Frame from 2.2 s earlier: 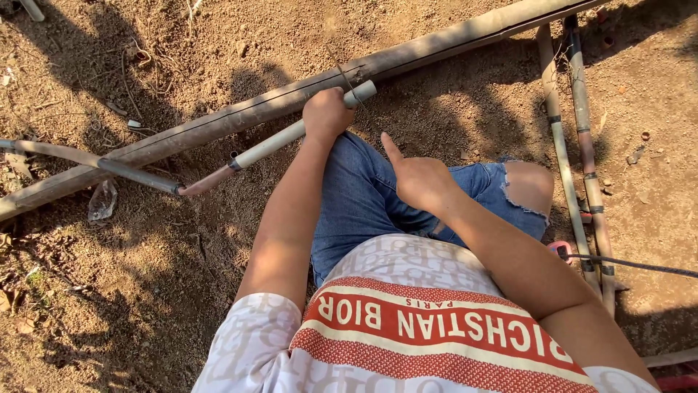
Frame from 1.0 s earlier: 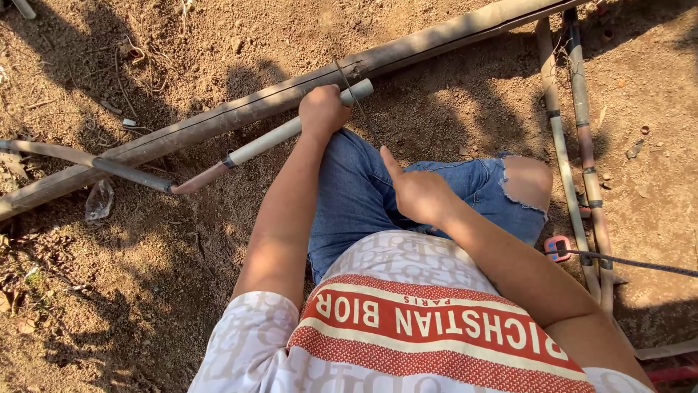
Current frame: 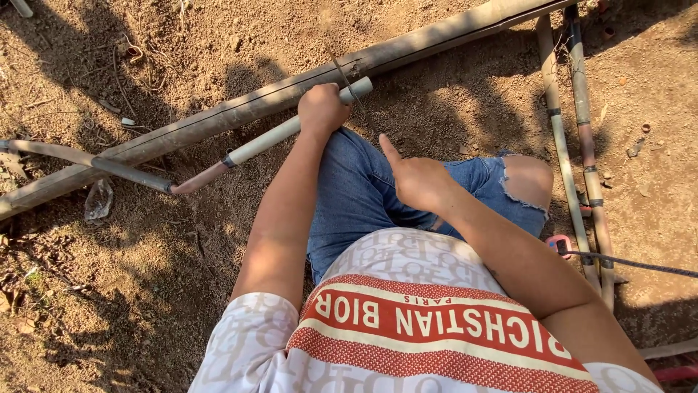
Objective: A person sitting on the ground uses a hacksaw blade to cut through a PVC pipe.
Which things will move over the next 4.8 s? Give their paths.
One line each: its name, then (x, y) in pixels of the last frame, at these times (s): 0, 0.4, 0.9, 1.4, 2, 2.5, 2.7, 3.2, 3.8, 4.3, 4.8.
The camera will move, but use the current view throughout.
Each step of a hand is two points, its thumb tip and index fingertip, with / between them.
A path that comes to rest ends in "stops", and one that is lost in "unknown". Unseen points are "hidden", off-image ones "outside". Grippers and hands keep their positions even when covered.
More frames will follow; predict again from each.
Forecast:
thin hacksaw blade: (356, 97) (362, 102) (363, 116) (364, 107) (359, 94) (357, 97) (363, 120) (364, 121) stops
right hand: (399, 170)/(385, 138) (407, 171)/(391, 138) (410, 189)/(391, 153) (410, 183)/(393, 147) (410, 163)/(391, 129) (411, 169)/(390, 134) (414, 196)/(392, 159) (417, 200)/(395, 161) (415, 207)/(394, 166) (417, 210)/(395, 168) (413, 206)/(398, 166)

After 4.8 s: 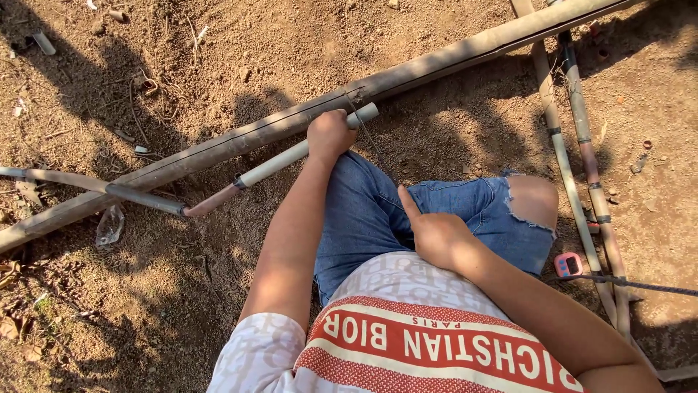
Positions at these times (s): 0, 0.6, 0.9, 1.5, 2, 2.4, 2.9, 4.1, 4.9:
thin hacksaw blade: (374, 147) (371, 138) (367, 135) (371, 141) (368, 137) (364, 126) (368, 141) (375, 144) (364, 126)
right hand: (421, 226)/(405, 187) (415, 210)/(399, 175) (412, 210)/(396, 175) (418, 217)/(399, 178) (416, 213)/(396, 175) (406, 194)/(388, 159) (408, 213)/(393, 178) (420, 216)/(405, 180) (408, 191)/(392, 158)

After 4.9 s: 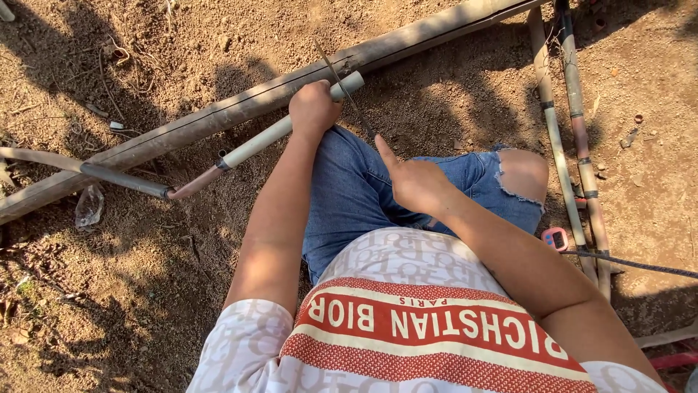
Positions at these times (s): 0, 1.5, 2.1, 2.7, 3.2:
thin hacksaw blade: (352, 103) (352, 99) (356, 110) (364, 129) (354, 111)
right hand: (399, 171)/(382, 137) (397, 171)/(382, 136) (403, 184)/(389, 150) (415, 214)/(394, 165) (408, 194)/(388, 148)

